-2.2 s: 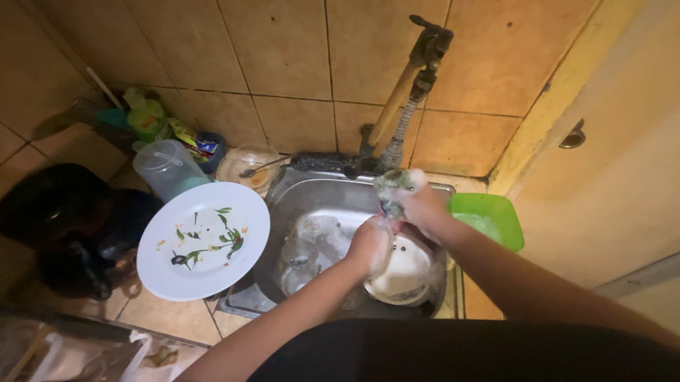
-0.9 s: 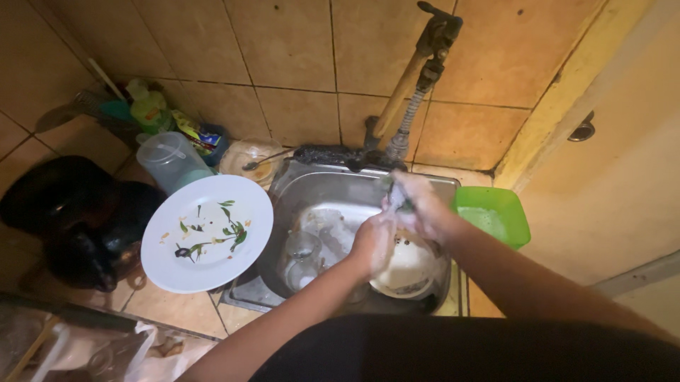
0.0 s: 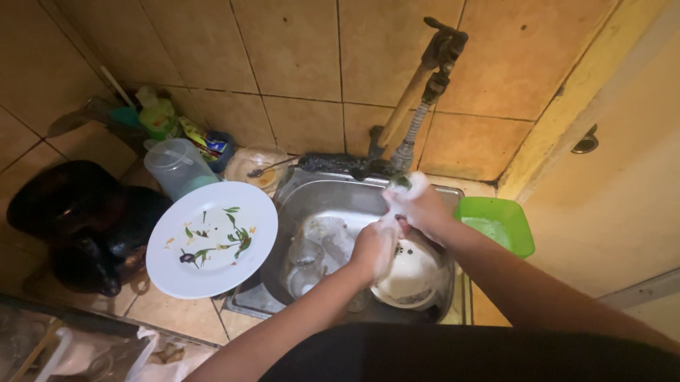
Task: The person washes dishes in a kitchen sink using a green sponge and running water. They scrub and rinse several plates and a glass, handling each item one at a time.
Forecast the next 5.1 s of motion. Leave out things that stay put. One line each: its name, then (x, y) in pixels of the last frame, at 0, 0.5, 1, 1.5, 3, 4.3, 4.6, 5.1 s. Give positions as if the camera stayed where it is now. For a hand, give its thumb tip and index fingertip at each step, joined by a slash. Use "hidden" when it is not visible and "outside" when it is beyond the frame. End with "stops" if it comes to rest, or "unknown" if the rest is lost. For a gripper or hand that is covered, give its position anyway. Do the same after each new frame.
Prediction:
soapy green sponge: (401, 188) (423, 176) (386, 200) (400, 182) (401, 186) (396, 220) (398, 204) (399, 220)
large metal spoon: (391, 210) (390, 209) (392, 207) (395, 206) (392, 214) (386, 202) (399, 196) (395, 196)
left hand: (394, 230)/(399, 235) (386, 234)/(390, 234) (385, 227)/(393, 227) (396, 224)/(407, 218) (389, 235)/(400, 236) (382, 221)/(388, 223) (387, 229)/(398, 230) (385, 233)/(396, 235)
right hand: (386, 193)/(391, 195) (416, 165)/(415, 173) (382, 209)/(397, 186) (396, 183)/(410, 179) (391, 186)/(392, 188) (388, 210)/(384, 208) (392, 199)/(392, 198) (388, 211)/(387, 208)

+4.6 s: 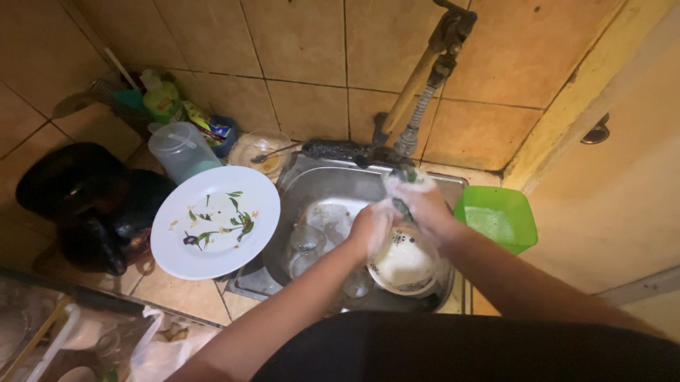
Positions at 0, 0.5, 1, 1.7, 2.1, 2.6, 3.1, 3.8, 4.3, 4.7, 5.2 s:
soapy green sponge: (401, 191) (401, 207) (401, 195) (388, 211) (386, 200) (395, 179) (412, 206) (364, 240) (339, 251) (331, 247) (335, 244)
large metal spoon: (402, 183) (398, 183) (393, 200) (356, 185) (369, 198) (379, 203) (388, 208) (346, 231) (312, 243) (305, 245) hidden
left hand: (389, 216)/(400, 217) (387, 220)/(397, 222) (381, 199)/(387, 219) (347, 166)/(354, 170) (354, 175)/(383, 190) (394, 220)/(395, 221) (391, 224)/(398, 232) (358, 244)/(361, 248) (330, 245)/(333, 247) (328, 243)/(330, 245) (328, 241)/(330, 242)
right hand: (394, 186)/(395, 185) (391, 198)/(389, 195) (391, 197)/(387, 195) (377, 218)/(375, 217) (385, 186)/(381, 181) (386, 191)/(399, 173) (407, 191)/(405, 197) (341, 234)/(343, 241) (320, 243)/(318, 245) (315, 241)/(314, 246) (318, 236)/(315, 239)

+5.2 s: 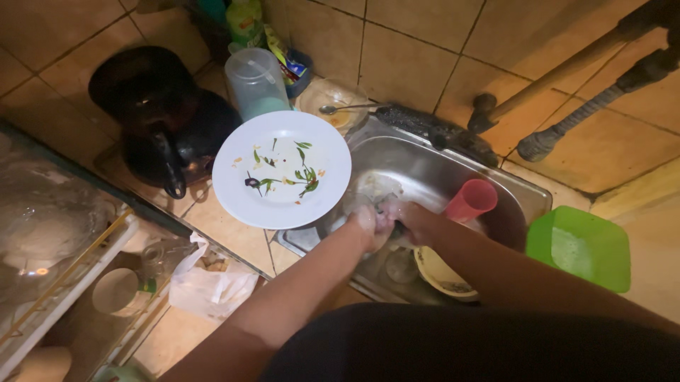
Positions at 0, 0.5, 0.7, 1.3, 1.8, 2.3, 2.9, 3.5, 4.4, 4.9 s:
soapy green sponge: (397, 223) (414, 200) (431, 193) (430, 172) (431, 169) (452, 186) (510, 195) (548, 179) (545, 194) (507, 188)
small long-handled metal spoon: (346, 107) (346, 107) (346, 107) (346, 107) (341, 100) (422, 167) (455, 182) (498, 200) (488, 196) (494, 195)
left hand: (386, 215)/(388, 216) (410, 209)/(411, 210) (411, 160)/(411, 160) (372, 94)/(369, 93) (368, 96)/(365, 95) (431, 139)/(429, 132) (492, 211)/(492, 207) (501, 219)/(502, 217) (491, 203)/(494, 217) (467, 206)/(469, 207)
right hand: (381, 209)/(378, 211) (405, 192)/(400, 194) (421, 179)/(418, 182) (425, 161)/(422, 163) (430, 151)/(431, 151) (467, 165)/(455, 171) (498, 189)/(501, 181) (534, 169)/(533, 174) (532, 168)/(522, 185) (491, 192)/(501, 169)

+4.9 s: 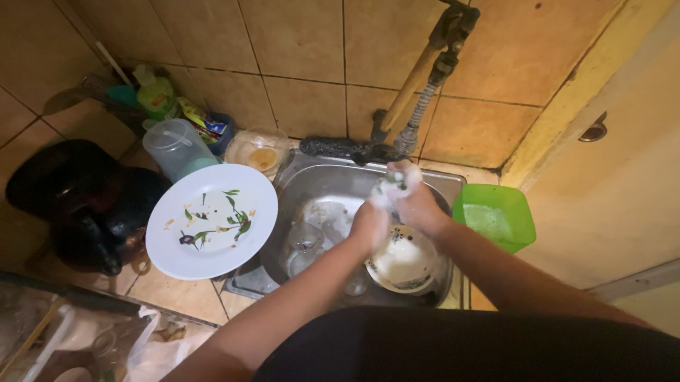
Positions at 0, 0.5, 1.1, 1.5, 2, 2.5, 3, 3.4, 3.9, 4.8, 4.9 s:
soapy green sponge: (394, 185) (413, 189) (408, 191) (399, 194) (396, 191) (412, 169) (394, 198) (392, 201) (381, 216) (385, 203) (385, 206)
small long-handled metal spoon: (396, 194) (401, 192) (402, 187) (403, 184) (403, 183) (392, 196) (392, 186) (390, 216) (368, 197) (376, 188) (375, 190)
left hand: (381, 210)/(386, 210) (395, 205)/(402, 215) (409, 224)/(412, 228) (394, 214)/(398, 216) (389, 212)/(395, 214) (385, 217)/(392, 218) (380, 221)/(384, 220) (387, 186)/(398, 196) (366, 170)/(366, 170) (384, 180)/(386, 182) (381, 177)/(383, 181)
right hand: (383, 192)/(386, 171) (409, 162)/(399, 168) (412, 171)/(405, 185) (395, 180)/(393, 189) (392, 185)/(391, 190) (407, 169)/(405, 167) (382, 199)/(379, 199) (385, 194)/(383, 193) (374, 214)/(373, 219) (380, 185)/(375, 190) (380, 187)/(374, 187)

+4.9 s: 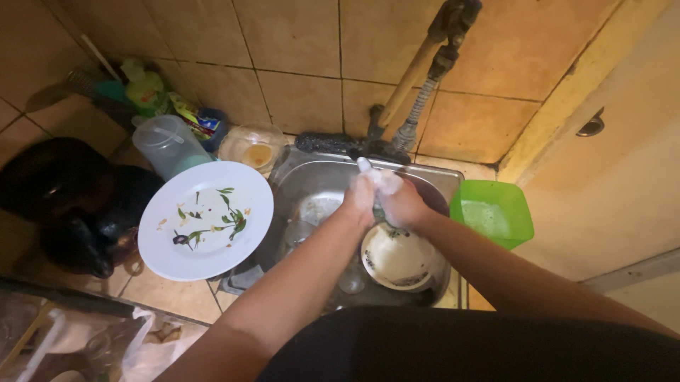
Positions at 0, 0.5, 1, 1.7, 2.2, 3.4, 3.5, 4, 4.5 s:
soapy green sponge: (382, 204) (393, 229) (381, 183) (417, 190) (404, 190) (409, 179) (405, 189) (388, 213) (410, 185)
small long-handled metal spoon: (372, 187) (348, 186) (367, 188) (401, 192) (397, 195) (388, 199) (388, 199) (381, 184) (378, 204)
left hand: (378, 173)/(380, 177) (342, 162)/(343, 167) (386, 189)/(394, 200) (403, 203)/(411, 214) (401, 206)/(405, 211) (383, 209)/(387, 213) (382, 208)/(386, 216) (374, 204)/(375, 213) (378, 227)/(382, 233)
right hand: (377, 184)/(371, 185) (388, 227)/(390, 224) (386, 191)/(378, 179) (415, 166)/(411, 170) (403, 168)/(397, 179) (400, 171)/(396, 178) (394, 172)/(392, 181) (375, 190)/(372, 199) (404, 168)/(403, 171)

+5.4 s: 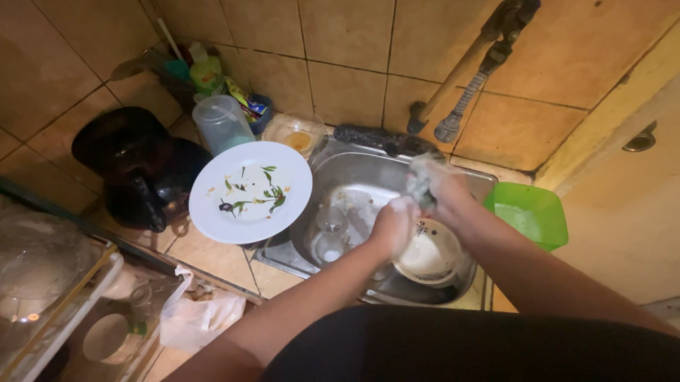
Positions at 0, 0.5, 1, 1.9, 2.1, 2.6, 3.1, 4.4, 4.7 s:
soapy green sponge: (423, 181) (422, 191) (417, 196) (387, 222) (376, 216) (361, 217) (349, 210) (327, 138) (318, 146)
small long-handled metal spoon: (420, 179) (423, 174) (402, 178) (366, 213) (349, 209) (333, 221) hidden hidden hidden
left hand: (412, 207)/(416, 212) (405, 206)/(412, 224) (408, 176)/(419, 175) (348, 193)/(359, 195) (356, 203)/(367, 207) (341, 206)/(354, 212) (329, 205)/(353, 213) (308, 135)/(330, 135) (310, 145)/(329, 144)
right hand: (416, 163)/(414, 169) (419, 174)/(415, 178) (407, 179)/(404, 184) (386, 228)/(376, 225) (375, 230)/(374, 226) (366, 235)/(350, 225) (343, 222)/(338, 217) (325, 150)/(330, 149) (314, 149)/(318, 149)

